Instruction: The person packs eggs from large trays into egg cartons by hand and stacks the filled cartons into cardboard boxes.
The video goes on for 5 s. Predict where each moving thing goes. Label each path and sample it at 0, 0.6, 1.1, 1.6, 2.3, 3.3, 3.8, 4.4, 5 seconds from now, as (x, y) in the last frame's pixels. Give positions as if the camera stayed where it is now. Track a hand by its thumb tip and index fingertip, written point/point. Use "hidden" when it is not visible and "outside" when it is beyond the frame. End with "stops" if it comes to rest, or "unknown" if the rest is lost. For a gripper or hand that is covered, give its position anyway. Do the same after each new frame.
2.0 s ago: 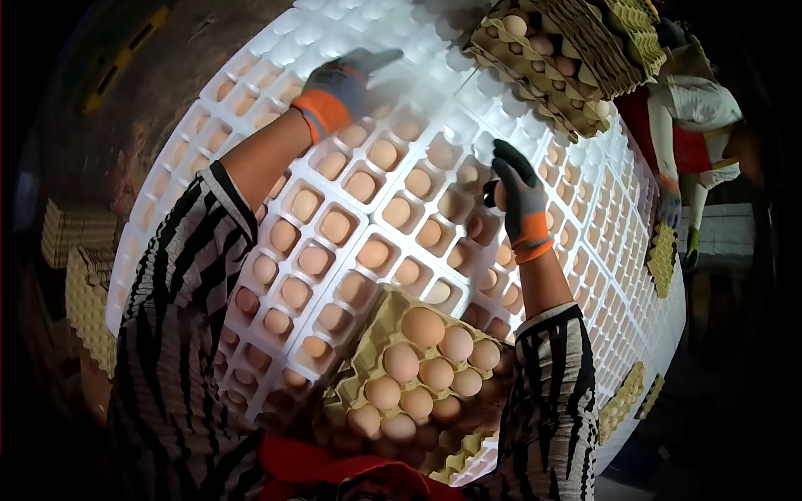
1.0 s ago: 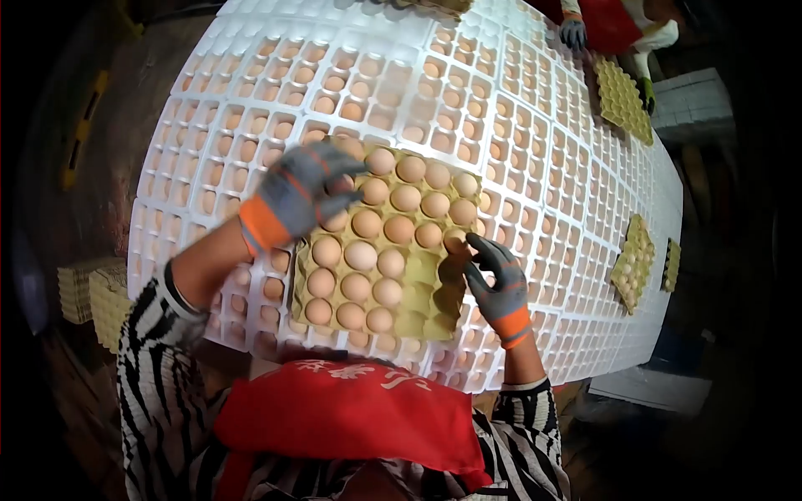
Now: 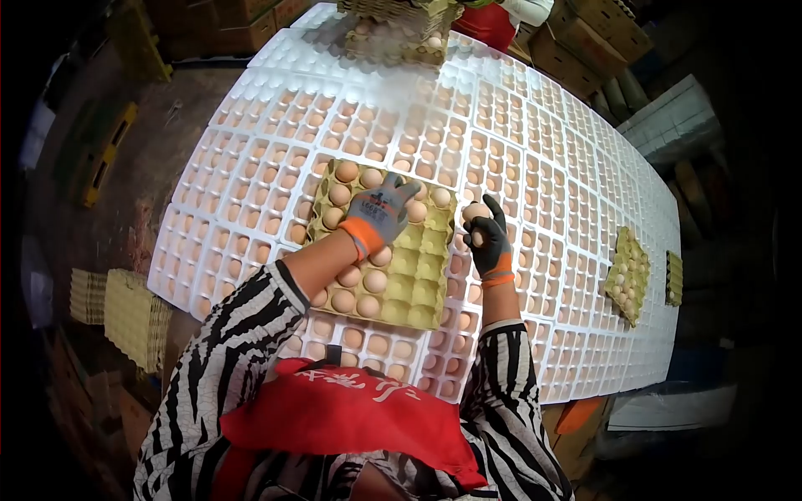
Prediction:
handful of brown eggs: (476, 219) (440, 137) (367, 89) hidden hidden hidden hidden hidden hidden
handful of brown eggs: (409, 208) (369, 140) (321, 82) hidden hidden hidden hidden hidden hidden
handful of brown eggs: (353, 249) (353, 249) (353, 249) (353, 249) (353, 249) (350, 239) (254, 127) (258, 85) (225, 92)
handful of brown eggs: (375, 282) (375, 282) (375, 282) (375, 282) (375, 282) (399, 247) (387, 147) (279, 72) (263, 64)
left hand: (406, 216)/(415, 194) (368, 140)/(360, 123) (323, 82)/(324, 70) (308, 81)/(311, 70) (336, 314)/(349, 293) (353, 249)/(359, 240) (260, 135)/(249, 119) (261, 85)/(260, 79) (222, 80)/(221, 81)
right hand: (470, 220)/(471, 206) (439, 137)/(443, 135) (360, 86)/(365, 82) (390, 89)/(391, 80) (367, 318)/(365, 292) (378, 266)/(384, 235) (378, 143)/(377, 135) (270, 76)/(277, 67) (255, 58)/(257, 51)

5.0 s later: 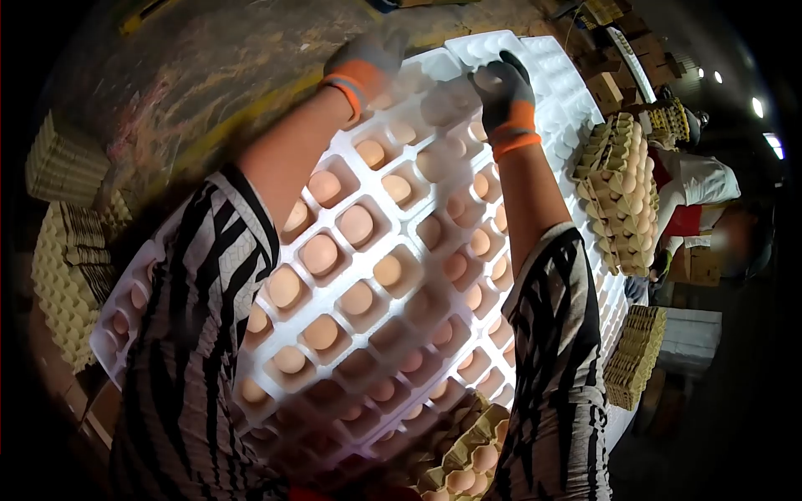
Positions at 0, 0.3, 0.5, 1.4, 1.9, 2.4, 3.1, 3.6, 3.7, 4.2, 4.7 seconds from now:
handful of brown eggs: outside outside outside outside outside outside (503, 369) (562, 174) (546, 167) hidden hidden
handful of brown eggs: hidden hidden hidden outside outside outside (604, 400) (590, 234) (589, 253) hidden hidden
left hand: (408, 38)/(398, 32) (416, 46)/(399, 59) (423, 54)/(405, 49) outside outside outside (513, 402)/(514, 359) (571, 209)/(567, 182) (571, 191)/(566, 168) (564, 208)/(574, 188) (471, 473)/(501, 459)
right hand: (495, 61)/(499, 50) (479, 60)/(486, 39) (596, 164)/(584, 136) outside outside/(510, 500) outside/(544, 492) (614, 407)/(606, 391) (589, 225)/(589, 220) (600, 239)/(595, 231) (626, 323)/(632, 307) (521, 484)/(537, 473)

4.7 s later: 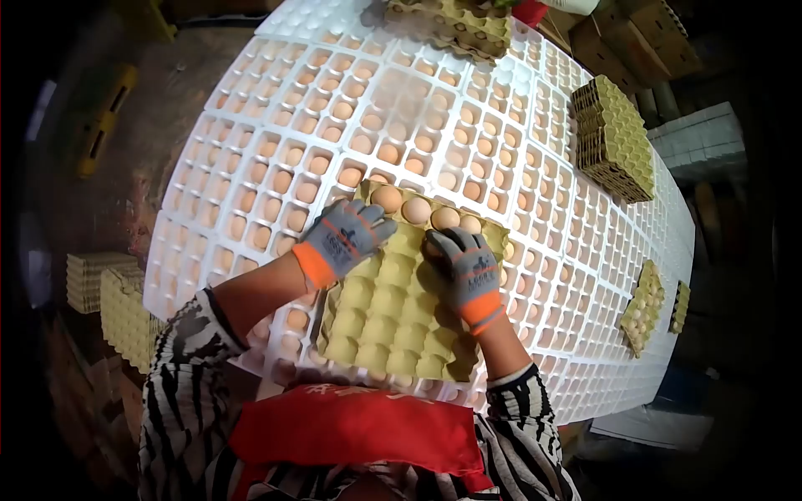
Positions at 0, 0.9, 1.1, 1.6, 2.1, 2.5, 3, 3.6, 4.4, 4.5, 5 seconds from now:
handful of brown eggs: (386, 199) (413, 210) (411, 191) (350, 66) (376, 37) (348, 22) (336, 18) (357, 31) hidden hidden hidden
handful of brown eggs: (457, 223) (470, 227) (449, 219) (435, 70) (429, 51) (461, 59) (401, 56) (380, 45) hidden hidden hidden
left hand: (372, 253)/(387, 227) (416, 218)/(423, 182) (407, 215)/(410, 199) (356, 71)/(343, 56) (382, 45)/(374, 31) (358, 18)/(356, 11) (346, 12)/(340, 11) (365, 34)/(355, 22) (288, 178)/(289, 155) (278, 231)/(276, 207) (337, 337)/(319, 303)
right hand: (440, 257)/(440, 233) (463, 241)/(474, 208) (447, 243)/(453, 211) (427, 65)/(434, 63) (423, 42)/(428, 33) (455, 46)/(464, 41) (396, 49)/(395, 40) (376, 48)/(377, 41) (426, 68)/(422, 55) (467, 125)/(463, 105) (479, 361)/(503, 336)

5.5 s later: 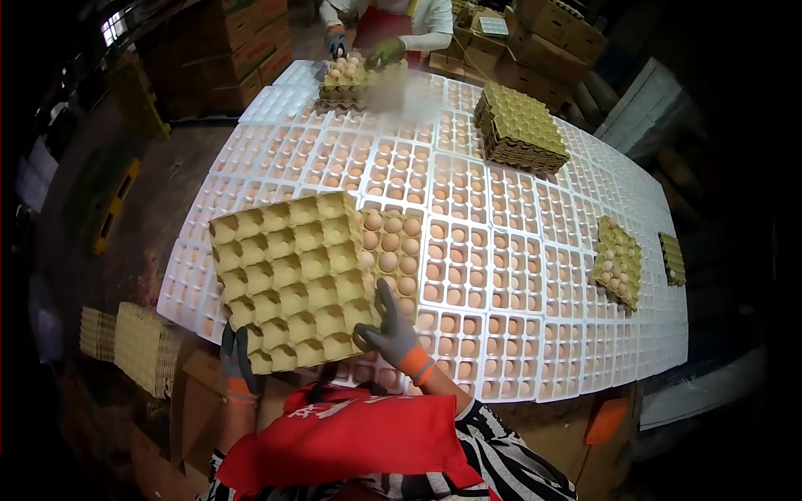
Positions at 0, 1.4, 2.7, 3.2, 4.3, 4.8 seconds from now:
yellow pulp egg tray: (294, 282) (546, 85) hidden hidden hidden hidden
stack of empty pulp trays: (520, 129) (533, 105) (520, 140) (287, 340) (132, 347) (127, 343)
left hand: (244, 333)/(243, 316) (514, 220)/(501, 205) (535, 179)/(509, 158) (300, 466)/(275, 438) (133, 394)/(134, 381) (128, 384)/(118, 384)
right hand: (361, 327)/(382, 282) (587, 127)/(591, 120) (580, 197)/(570, 183) (416, 364)/(380, 319) (135, 325)/(133, 321) (136, 325)/(135, 304)

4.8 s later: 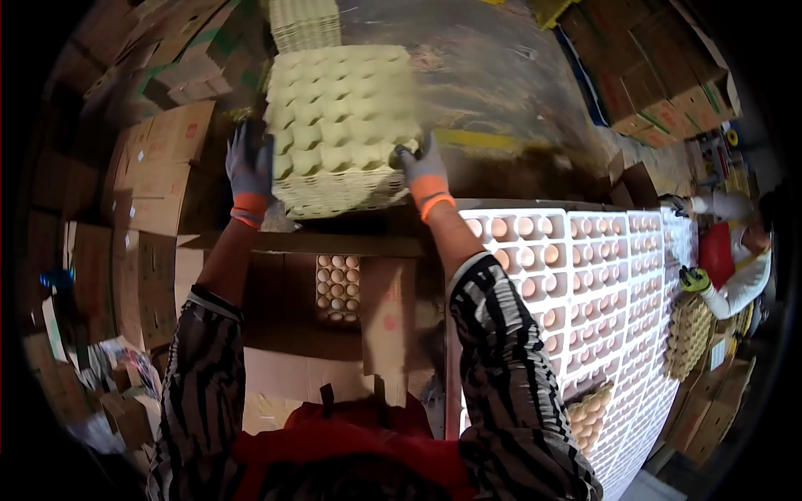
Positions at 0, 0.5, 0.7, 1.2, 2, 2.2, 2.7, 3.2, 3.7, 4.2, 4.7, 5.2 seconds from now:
pulp tray partly filled with pale eggs: outside outside outside outside outside outside outside outside (613, 461) (607, 448) stops
left hand: (272, 150)/(258, 128) (322, 152)/(317, 116) (347, 152)/(345, 120) outside outside outside outside outside outside outside outside outside
right hand: (398, 149)/(428, 129) (388, 372)/(418, 334) (441, 469)/(477, 451) outside outside outside outside outside (601, 498)/(609, 482) outside outside outside

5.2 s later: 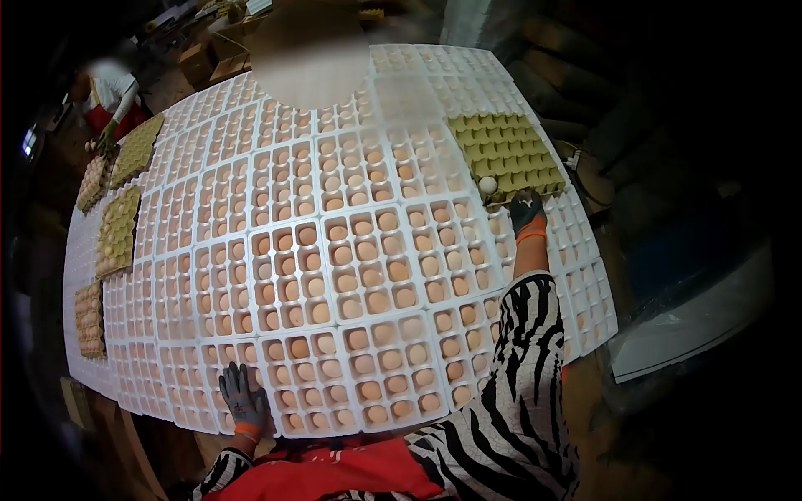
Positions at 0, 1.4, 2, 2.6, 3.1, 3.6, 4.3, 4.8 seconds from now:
pulp tray with one white egg: (505, 157) (494, 141) (259, 86) (89, 219) (81, 219) (82, 186) (161, 178) (163, 190)
left hand: (258, 394)/(242, 367) (261, 394)/(241, 369) (196, 402)/(173, 383) (131, 427)/(114, 410) (131, 426)/(117, 413) (131, 428)/(118, 419) (138, 440)/(127, 431) (146, 445)/(133, 436)
right hand: (528, 191)/(525, 189) (498, 164)/(500, 154) (247, 130)/(248, 124) (100, 234)/(96, 218) (86, 236)/(81, 227) (86, 219)/(84, 206) (158, 219)/(157, 206) (160, 227)/(160, 211)

